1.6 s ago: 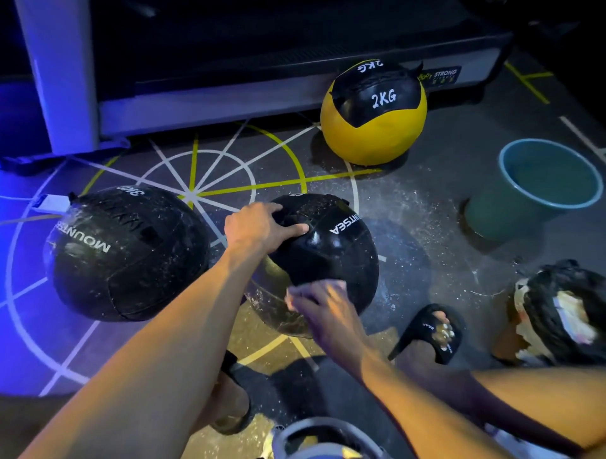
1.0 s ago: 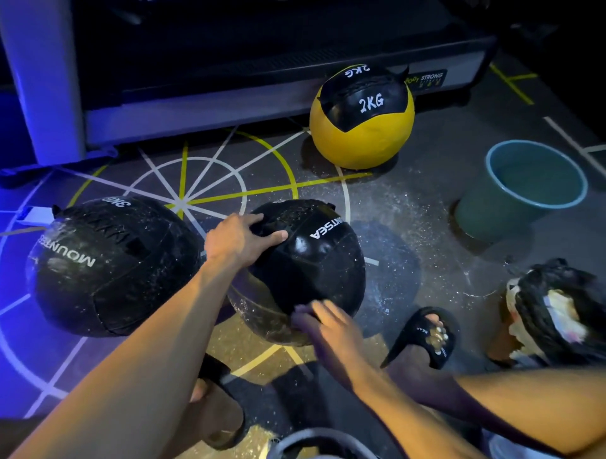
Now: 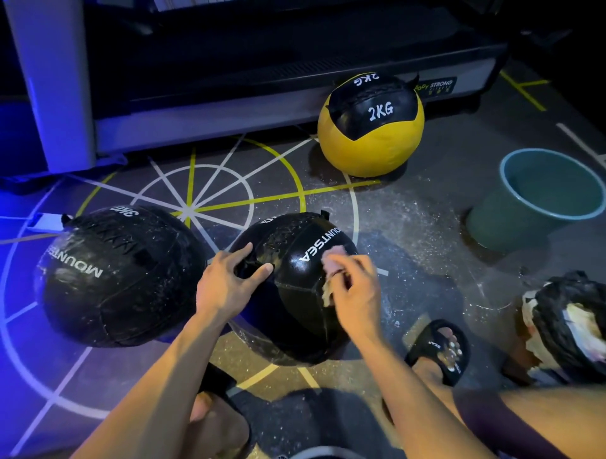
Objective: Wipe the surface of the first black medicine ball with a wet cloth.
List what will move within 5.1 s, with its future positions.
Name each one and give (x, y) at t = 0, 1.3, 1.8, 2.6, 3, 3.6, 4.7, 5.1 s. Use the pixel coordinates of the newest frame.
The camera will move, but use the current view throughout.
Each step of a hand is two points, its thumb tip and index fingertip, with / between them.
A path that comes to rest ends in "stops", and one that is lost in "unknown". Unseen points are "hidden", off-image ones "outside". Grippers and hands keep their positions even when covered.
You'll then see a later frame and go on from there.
black 3KG medicine ball: (292, 287) (279, 304) (279, 312) (279, 312) (279, 312) (279, 312) (281, 302) (284, 296)
small pink cleaning cloth: (333, 267) (373, 294) (360, 305) (351, 335) (356, 318) (318, 324) (370, 271) (316, 331)
left hand: (269, 262)/(249, 242) (228, 290)/(225, 260) (286, 294)/(299, 263) (342, 333)/(347, 316) (370, 344)/(369, 322) (317, 299)/(310, 322) (268, 277)/(266, 250) (280, 264)/(273, 240)
right hand: (331, 267)/(324, 255) (378, 288)/(370, 285) (368, 286)/(356, 280) (379, 317)/(357, 277) (370, 301)/(339, 271) (339, 321)/(342, 289) (366, 279)/(358, 260) (333, 311)/(313, 337)

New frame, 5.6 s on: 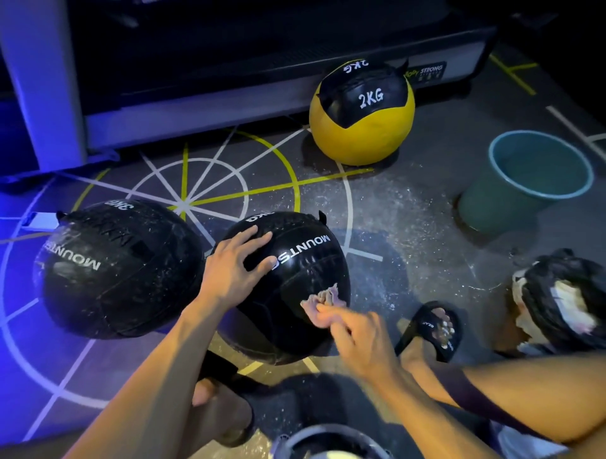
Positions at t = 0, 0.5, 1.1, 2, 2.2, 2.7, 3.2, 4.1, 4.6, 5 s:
black 3KG medicine ball: (280, 287) (279, 288) (280, 284) (280, 283) (278, 285) (275, 296) (269, 299) (270, 310) (269, 303) (265, 312)
small pink cleaning cloth: (323, 305) (355, 359) (347, 329) (339, 261) (373, 326) (290, 280) (361, 291) (328, 266) (286, 271) (310, 260)
left hand: (275, 256)/(270, 233) (277, 251)/(272, 228) (275, 242)/(269, 221) (274, 244)/(269, 222) (265, 250)/(260, 227) (256, 283)/(249, 255) (246, 286)/(241, 257) (244, 323)/(233, 290) (265, 243)/(267, 225) (291, 242)/(286, 242)
right hand: (338, 316)/(317, 316) (370, 320)/(360, 336) (365, 318)/(351, 321) (337, 289)/(329, 264) (374, 311)/(360, 313) (308, 312)/(293, 284) (371, 288)/(371, 276) (335, 293)/(330, 268) (288, 301)/(278, 279) (319, 283)/(308, 269)

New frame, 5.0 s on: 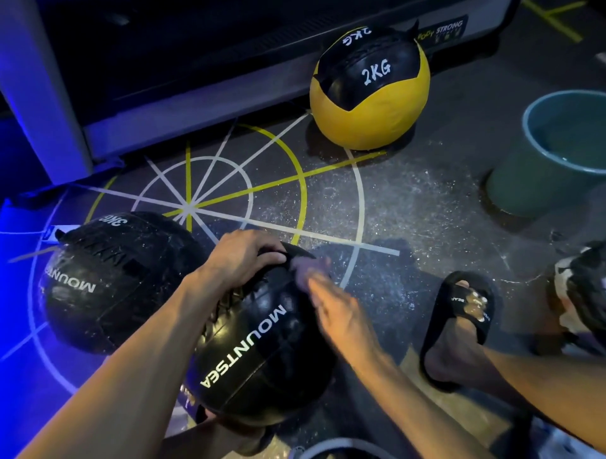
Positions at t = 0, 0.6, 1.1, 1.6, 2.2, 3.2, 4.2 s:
black 3KG medicine ball: (262, 333) (272, 361) (277, 371) (279, 368) (263, 370) (270, 369) (299, 364)
small pink cleaning cloth: (310, 272) (335, 308) (354, 313) (363, 306) (323, 287) (303, 265) (296, 263)
left hand: (286, 253)/(283, 252) (310, 288)/(306, 284) (327, 287)/(326, 288) (317, 292)/(322, 288) (286, 339)/(294, 320) (293, 367)/(289, 330) (285, 366)/(271, 320)
right hand: (321, 296)/(307, 282) (356, 297)/(335, 299) (374, 303)/(353, 297) (367, 308)/(355, 297) (335, 302)/(320, 287) (306, 272)/(296, 265) (290, 280)/(282, 269)

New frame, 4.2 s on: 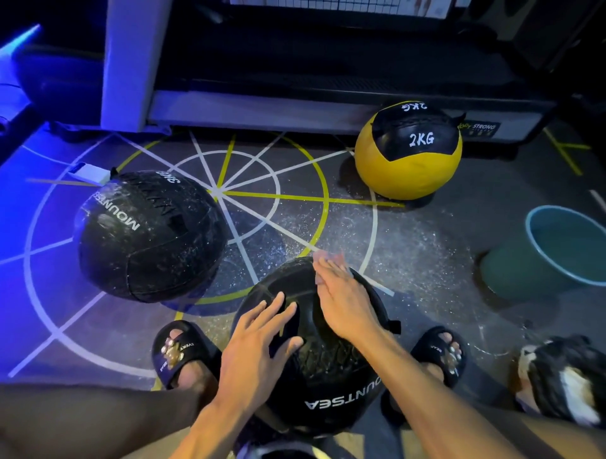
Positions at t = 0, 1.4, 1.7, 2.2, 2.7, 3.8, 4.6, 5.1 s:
black 3KG medicine ball: (310, 345) (323, 339) (327, 340) (334, 341) (334, 340) (332, 336) (334, 327) (335, 328)
small pink cleaning cloth: (329, 263) (347, 256) (314, 254) (332, 252) (310, 261) (371, 262) (283, 276) (289, 259)
left hand: (302, 341)/(297, 301) (320, 318)/(320, 286) (323, 315)/(323, 283) (305, 321)/(311, 302) (313, 315)/(319, 293) (306, 312)/(306, 298) (340, 340)/(335, 313) (336, 330)/(332, 296)
right hand: (321, 274)/(313, 265) (348, 257)/(335, 253) (324, 258)/(304, 254) (336, 256)/(325, 253) (317, 279)/(297, 265) (372, 276)/(363, 248) (289, 290)/(286, 301) (300, 255)/(291, 264)

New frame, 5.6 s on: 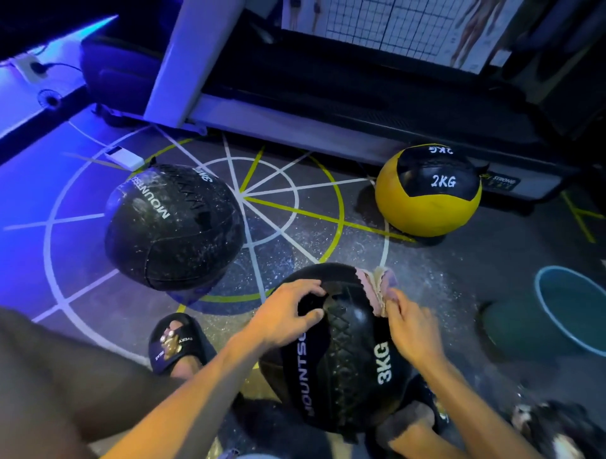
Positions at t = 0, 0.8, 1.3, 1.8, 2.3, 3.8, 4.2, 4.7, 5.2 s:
black 3KG medicine ball: (337, 347) (317, 321) (321, 321) (323, 320) (332, 320) (354, 325) (360, 326) (362, 327) (365, 332)
small pink cleaning cloth: (377, 288) (422, 316) (394, 312) (377, 271) (328, 273) (423, 296) (357, 262) (371, 259) (434, 293)
left hand: (321, 312)/(325, 289) (361, 319)/(351, 321) (326, 345)/(322, 310) (329, 347)/(328, 314) (344, 350)/(349, 320) (340, 352)/(346, 315) (345, 353)/(351, 317) (346, 348)/(361, 317) (322, 348)/(324, 360)
right hand: (393, 298)/(385, 293) (434, 322)/(421, 302) (390, 327)/(394, 301) (381, 279)/(370, 270) (348, 275)/(336, 263) (416, 307)/(426, 285) (362, 274)/(349, 259) (376, 270)/(364, 261) (436, 289)/(432, 288)

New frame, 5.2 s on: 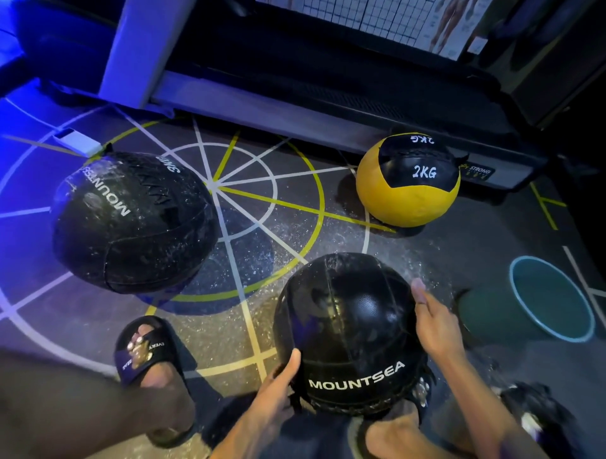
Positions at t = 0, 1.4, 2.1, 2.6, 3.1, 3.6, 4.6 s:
black 3KG medicine ball: (349, 333) (305, 360) (312, 364) (314, 365) (312, 363) (323, 373) (309, 367)
small pink cleaning cloth: (418, 291) (366, 294) (348, 283) (395, 294) (386, 320) (353, 306) (389, 329)
left hand: (305, 353)/(307, 363) (297, 357)/(268, 320) (314, 365)/(290, 319) (319, 372)/(286, 321) (307, 369)/(280, 320) (314, 365)/(292, 312) (297, 358)/(292, 336)
right hand: (421, 287)/(415, 285) (367, 300)/(357, 290) (359, 298)/(349, 288) (391, 298)/(379, 297) (389, 323)/(377, 316) (344, 325)/(338, 295) (390, 324)/(387, 324)

